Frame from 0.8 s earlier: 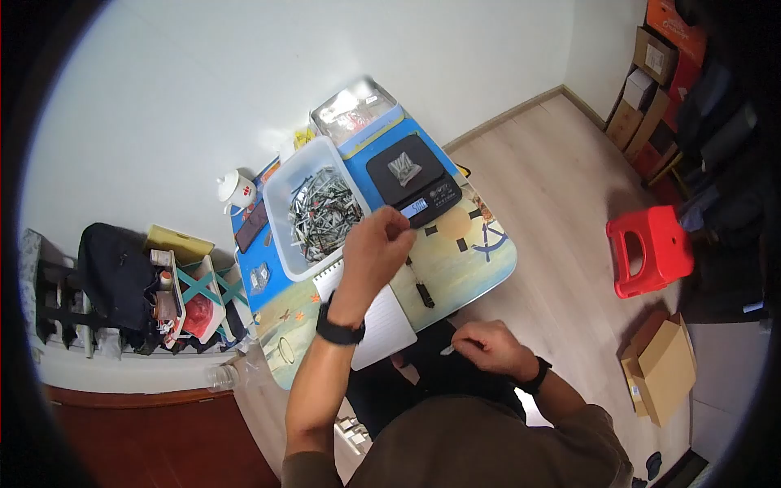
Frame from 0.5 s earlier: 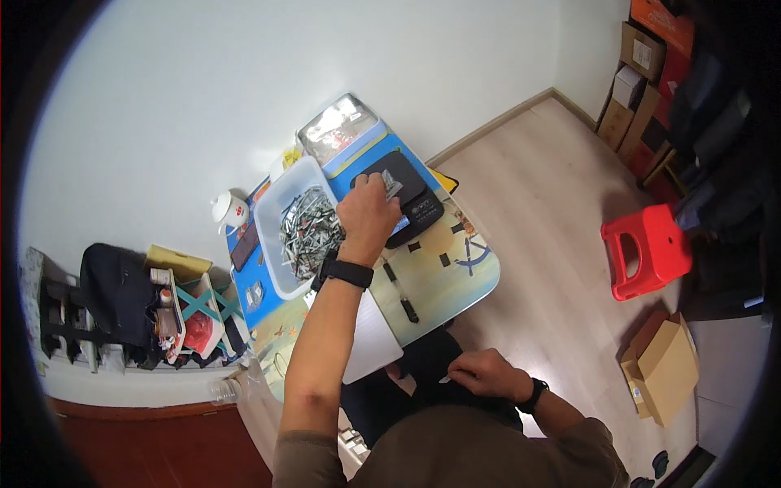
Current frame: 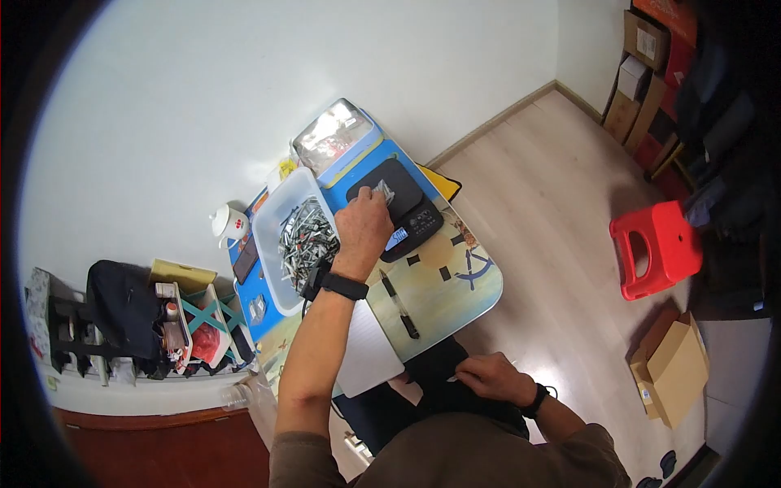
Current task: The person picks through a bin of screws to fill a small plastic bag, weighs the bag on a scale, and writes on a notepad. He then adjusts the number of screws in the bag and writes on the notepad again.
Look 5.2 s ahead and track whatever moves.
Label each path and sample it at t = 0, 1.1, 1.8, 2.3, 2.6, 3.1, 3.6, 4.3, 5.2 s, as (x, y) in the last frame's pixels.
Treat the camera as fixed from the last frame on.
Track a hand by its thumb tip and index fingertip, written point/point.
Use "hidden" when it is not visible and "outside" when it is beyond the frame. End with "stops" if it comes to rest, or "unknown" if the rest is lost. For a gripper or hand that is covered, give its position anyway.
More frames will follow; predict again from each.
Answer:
small clear plastic bag of screws: (383, 193) (391, 411) (411, 413) (415, 405) (420, 403) (431, 399) (440, 400) (434, 414) (432, 409)
single silver screw: (453, 378) (404, 404) hidden hidden hidden hidden hidden hidden hidden
left hand: (382, 208)/(376, 204) (398, 405)/(402, 407) (424, 409)/(429, 410) (432, 408)/(437, 409) (436, 410)/(440, 411) (442, 410)/(446, 412) (437, 407)/(443, 400) (438, 411)/(450, 404) (431, 406)/(440, 402)
right hand: (460, 377)/(461, 373) (414, 400)/(415, 401) (430, 410)/(435, 416) (432, 406)/(434, 403) (440, 405)/(441, 402) (450, 405)/(454, 393) (461, 399)/(461, 394) (455, 410)/(457, 406) (458, 406)/(456, 398)

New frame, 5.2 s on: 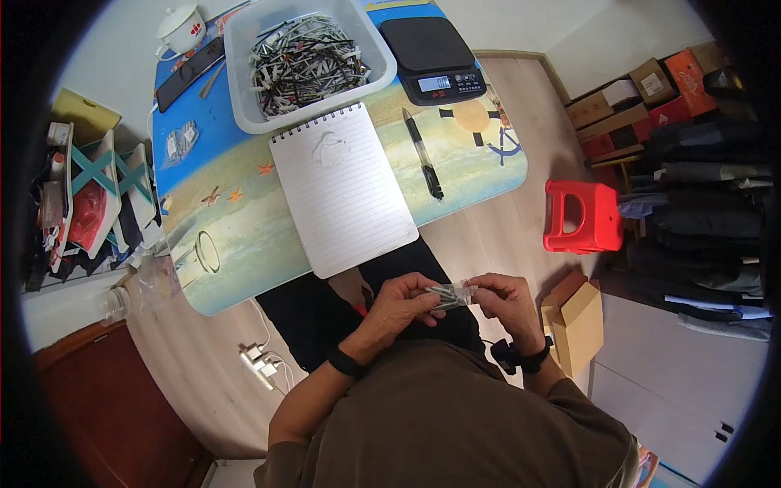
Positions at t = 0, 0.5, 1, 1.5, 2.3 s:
small clear plastic bag of screws: (450, 295) (446, 289) (443, 284) stops
right hand: (472, 294)/(465, 286) (467, 285)/(456, 285) (468, 267)/(455, 271) (469, 270)/(460, 273) (455, 285)/(451, 281)

